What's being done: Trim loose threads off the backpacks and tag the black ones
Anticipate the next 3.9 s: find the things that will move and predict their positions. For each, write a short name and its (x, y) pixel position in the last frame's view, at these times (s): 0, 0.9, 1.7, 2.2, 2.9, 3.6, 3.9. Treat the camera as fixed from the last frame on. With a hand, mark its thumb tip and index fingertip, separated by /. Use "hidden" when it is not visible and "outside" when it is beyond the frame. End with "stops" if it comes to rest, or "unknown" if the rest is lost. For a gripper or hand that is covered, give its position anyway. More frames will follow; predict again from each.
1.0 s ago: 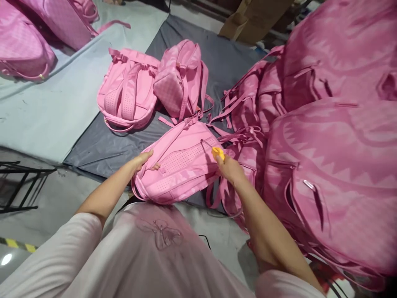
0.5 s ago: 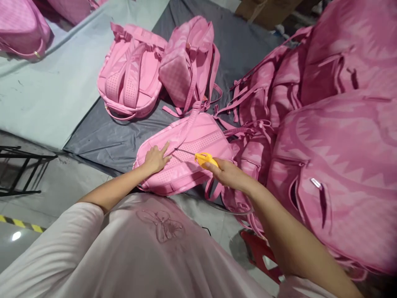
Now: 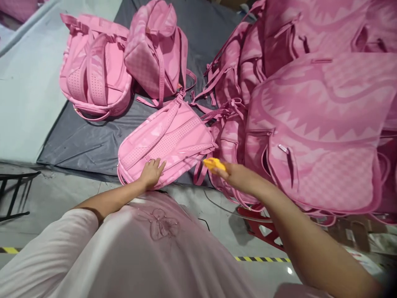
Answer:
yellow air blow gun: (214, 165) (175, 199) (178, 190) (177, 176) (150, 203) (147, 211) (153, 207)
pink backpack: (166, 145) (173, 138) (178, 136) (181, 134) (177, 135) (179, 139) (158, 128)
left hand: (163, 173)/(166, 161) (139, 137)/(142, 139) (146, 131)/(158, 142) (144, 128)/(158, 142) (145, 127)/(160, 138) (159, 157)/(170, 144) (143, 177)/(146, 175)
right hand: (217, 162)/(222, 163) (173, 204)/(176, 209) (172, 191)/(175, 195) (173, 179)/(176, 184) (146, 209)/(149, 213) (141, 213)/(146, 210) (147, 211)/(151, 207)

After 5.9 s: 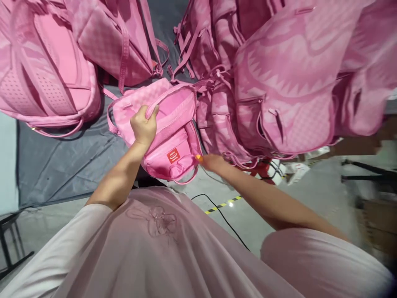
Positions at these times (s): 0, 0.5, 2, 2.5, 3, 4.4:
yellow air blow gun: (198, 158) hidden (185, 156) (188, 147) (190, 138) (200, 148)
pink backpack: (158, 128) (164, 131) (170, 131) (167, 127) (167, 127) (161, 148)
left hand: (156, 105)/(150, 117) (172, 107)/(161, 116) (167, 120)/(161, 106) (181, 173)/(176, 169) (166, 172)/(163, 172) (146, 152)/(138, 145)

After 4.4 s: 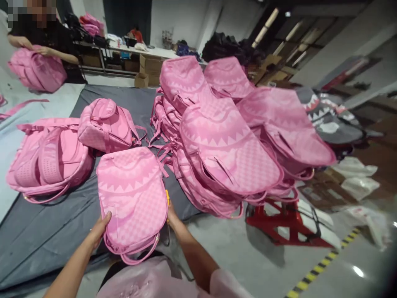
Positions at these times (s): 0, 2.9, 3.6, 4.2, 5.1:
yellow air blow gun: (167, 197) (183, 215) (142, 190) (134, 150) (134, 159)
pink backpack: (132, 201) (202, 126) stops
pink backpack: (107, 126) (137, 208) (124, 187) (130, 179) (129, 178)
left hand: (110, 206)/(109, 199) (112, 169)/(106, 163) (85, 214)/(66, 219) (105, 208)/(98, 196) (117, 196)/(113, 186)
right hand: (155, 198)/(156, 198) (174, 209)/(177, 207) (140, 192)/(142, 192) (128, 155)/(138, 159) (129, 163)/(142, 165)

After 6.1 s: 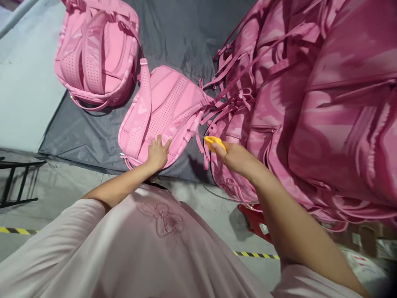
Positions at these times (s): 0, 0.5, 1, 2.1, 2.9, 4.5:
yellow air blow gun: (215, 143) (195, 165) (164, 167) (179, 163) (159, 194) (170, 179)
pink backpack: (161, 120) (158, 119) (164, 117) (170, 109) (170, 110) (199, 100)
left hand: (169, 151)/(171, 140) (132, 130)/(134, 126) (137, 127)/(144, 134) (139, 119)/(150, 124) (137, 114)/(156, 121) (169, 131)/(167, 107)
right hand: (212, 140)/(215, 144) (191, 167)/(194, 170) (159, 170)/(166, 172) (175, 166)/(181, 170) (156, 197)/(159, 198) (163, 186)/(169, 183)

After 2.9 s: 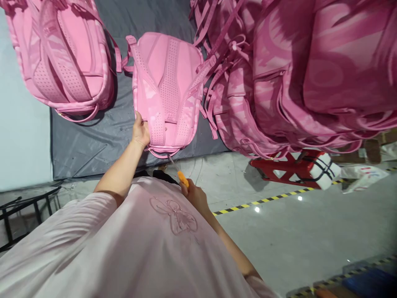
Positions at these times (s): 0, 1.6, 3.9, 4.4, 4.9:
yellow air blow gun: (183, 179) (191, 161) hidden hidden (194, 133)
pink backpack: (167, 93) (199, 68) hidden (156, 99) (183, 122)
left hand: (136, 109)/(155, 110) (178, 114)/(167, 89) unknown
right hand: (182, 182)/(184, 182) (188, 169)/(190, 165) unknown

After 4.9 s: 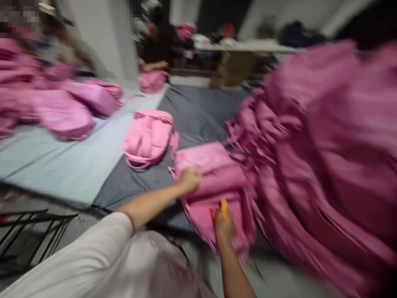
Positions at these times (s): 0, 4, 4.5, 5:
yellow air blow gun: (224, 209) hidden hidden (208, 177)
pink backpack: (214, 192) outside (368, 142) (368, 142)
left hand: (202, 172)/(205, 176) outside (162, 152)/(161, 144) unknown

